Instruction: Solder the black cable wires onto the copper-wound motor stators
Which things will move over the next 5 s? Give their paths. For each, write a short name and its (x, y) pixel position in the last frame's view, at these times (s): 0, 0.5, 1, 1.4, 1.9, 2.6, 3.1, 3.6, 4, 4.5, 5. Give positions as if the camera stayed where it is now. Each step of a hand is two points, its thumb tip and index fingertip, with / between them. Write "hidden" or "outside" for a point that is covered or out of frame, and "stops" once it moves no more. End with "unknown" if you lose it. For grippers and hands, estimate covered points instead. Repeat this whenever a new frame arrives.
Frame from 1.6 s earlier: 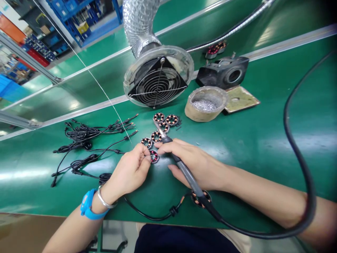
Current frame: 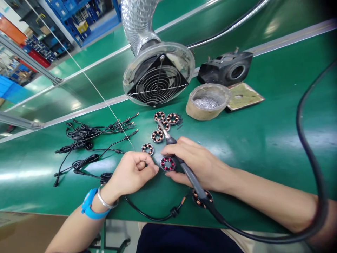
soldering iron: (188, 171) (189, 172) (188, 171) (187, 170) (194, 161) (207, 165) (202, 177) (204, 168) (204, 165) (201, 168) (200, 166)
red-wound motor stator: (168, 164) (169, 164) (169, 165) (168, 165) (174, 159) (177, 161) hidden hidden hidden hidden (169, 156)
bundled black cable: (85, 162) (85, 162) (85, 162) (85, 162) (73, 168) (80, 167) (86, 174) (94, 171) (100, 167) (100, 165) (102, 163)
left hand: (161, 168)/(153, 176) (156, 169)/(154, 175) (163, 166)/(159, 173) (166, 176)/(165, 182) (122, 141)/(124, 141) (138, 150)/(134, 151) (153, 156)/(161, 159) (159, 154)/(160, 164) (163, 153)/(162, 164) (167, 160)/(165, 167) (166, 154)/(163, 160)
right hand: (170, 167)/(164, 156) (169, 169)/(164, 156) (170, 168)/(165, 157) (172, 168)/(165, 157) (178, 162)/(170, 149) (177, 161)/(173, 146) (175, 163)/(171, 163) (173, 164)/(173, 150) (174, 159)/(174, 147) (176, 155)/(168, 154) (175, 151)/(168, 150)

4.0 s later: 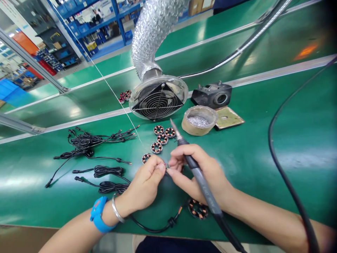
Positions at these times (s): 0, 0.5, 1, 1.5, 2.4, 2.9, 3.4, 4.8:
soldering iron: (198, 174) (196, 178) (195, 175) (241, 169) (234, 178) (236, 183) (230, 185) (198, 177)
red-wound motor stator: hidden hidden (169, 165) (178, 164) (178, 164) (178, 164) (178, 164) (173, 166)
bundled black cable: (108, 171) (109, 170) (110, 168) (112, 168) stops
left hand: (163, 163)/(162, 174) (166, 170)/(165, 176) (166, 164)/(162, 170) (162, 162)/(162, 167) (163, 160)/(162, 168) (163, 161)/(162, 168) (163, 161)/(162, 168) (167, 165)/(166, 173)
right hand: (172, 169)/(173, 158) (175, 165)/(168, 164) (174, 162)/(168, 160) (201, 158)/(189, 145) (200, 171)/(191, 169) (203, 173)/(191, 170) (199, 177)/(187, 173) (178, 164)/(171, 166)

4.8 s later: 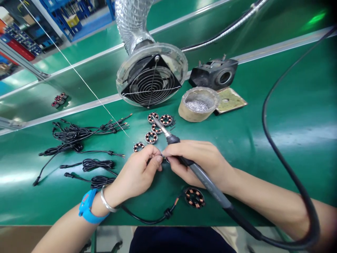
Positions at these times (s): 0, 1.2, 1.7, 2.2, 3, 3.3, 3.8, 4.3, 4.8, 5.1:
soldering iron: (196, 169) (194, 166) (253, 168) (250, 176) (257, 177) (211, 170) (198, 181) (200, 179) (200, 183) (197, 170)
red-wound motor stator: (167, 158) (177, 154) (173, 155) (173, 155) (173, 155) (173, 155) hidden hidden hidden (169, 158)
left hand: (161, 157)/(161, 164) (160, 154)/(158, 163) (161, 153)/(158, 163) (161, 154)/(159, 164) (161, 153)/(158, 164) (162, 154)/(160, 167) (164, 159)/(162, 170) (161, 157)/(160, 167) (168, 160)/(161, 169) (164, 157)/(156, 166)
right hand: (174, 155)/(165, 159) (174, 155)/(164, 148) (200, 156)/(184, 146) (206, 166)/(196, 168) (207, 164)/(195, 161) (182, 153)/(171, 149) (174, 163)/(162, 161) (178, 164)/(163, 161) (178, 164)/(164, 163) (175, 160)/(165, 155)

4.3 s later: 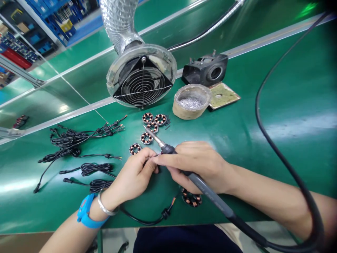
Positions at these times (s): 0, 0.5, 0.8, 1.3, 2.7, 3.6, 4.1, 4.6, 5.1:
soldering iron: (194, 178) (193, 182) (191, 169) (200, 167) (254, 179) (185, 161) (187, 168) (179, 173) (201, 193)
red-wound motor stator: hidden hidden (164, 158) (165, 154) (165, 154) (164, 152) (163, 155) (171, 166) (180, 178)
bundled black cable: (97, 169) (99, 169) (99, 169) (99, 169) (100, 169) (99, 169) (99, 169) (102, 170) (108, 174)
left hand: (156, 158)/(156, 167) (163, 161)/(157, 169) (159, 157)/(152, 167) (156, 155)/(151, 165) (158, 155)/(152, 167) (154, 156)/(151, 162) (158, 162)/(159, 169) (160, 188)/(168, 173) (96, 199)/(101, 170)
right hand: (173, 164)/(157, 162) (171, 164)/(158, 164) (170, 160)/(158, 155) (174, 152)/(160, 147) (203, 165)/(190, 164) (169, 155)/(164, 155) (168, 161)/(163, 160) (167, 158)/(158, 159) (179, 197)/(169, 175)

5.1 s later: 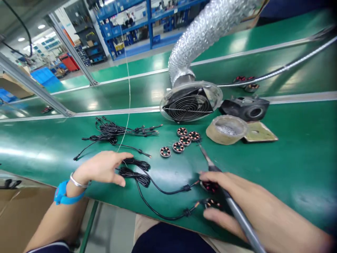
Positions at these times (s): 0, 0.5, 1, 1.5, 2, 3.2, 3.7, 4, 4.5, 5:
soldering iron: (231, 202) (205, 188) (124, 83) (144, 84) (136, 105) hidden hidden hidden (319, 144) (279, 166)
red-wound motor stator: (210, 185) (197, 184) (167, 141) (146, 111) (131, 91) (134, 74) stops
bundled black cable: (137, 164) (136, 181) (85, 88) (104, 86) stops
copper-wound motor stator: (212, 206) hidden hidden hidden (129, 93) (136, 74) stops
bundled black cable: (138, 177) (136, 190) (80, 92) (102, 88) stops
red-wound motor stator: (251, 87) (251, 87) (251, 87) (251, 87) (251, 87) (251, 87) (202, 97) (174, 103) (129, 112) hidden
red-wound motor stator: (240, 81) (240, 81) (240, 81) hidden hidden hidden hidden hidden (128, 111) hidden
red-wound motor stator: (249, 79) (249, 79) hidden hidden hidden hidden hidden hidden (137, 104) hidden
thin silver solder wire: (130, 88) (130, 88) (111, 93) (93, 98) (98, 104) hidden hidden hidden (164, 87) (151, 83)
left hand: (128, 177)/(134, 158) (122, 184)/(126, 178) (83, 96)/(82, 95) (82, 114)/(85, 119) (88, 116)/(95, 121) (163, 85)/(161, 80) unknown
right hand: (205, 201)/(200, 179) (203, 186)/(193, 174) (124, 91)/(125, 85) (140, 89)/(143, 85) (133, 104)/(134, 98) unknown

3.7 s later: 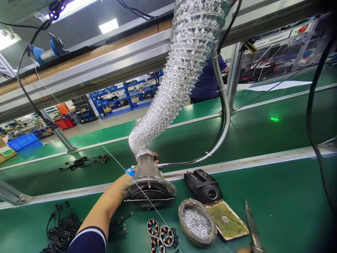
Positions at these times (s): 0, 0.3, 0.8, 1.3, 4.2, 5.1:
red-wound motor stator: (164, 166) (142, 175) (99, 194) hidden hidden outside
red-wound motor stator: hidden hidden (93, 200) hidden hidden outside
red-wound motor stator: hidden hidden (103, 193) hidden hidden outside
thin silver solder wire: hidden hidden (131, 177) (112, 185) (101, 173) (101, 173)

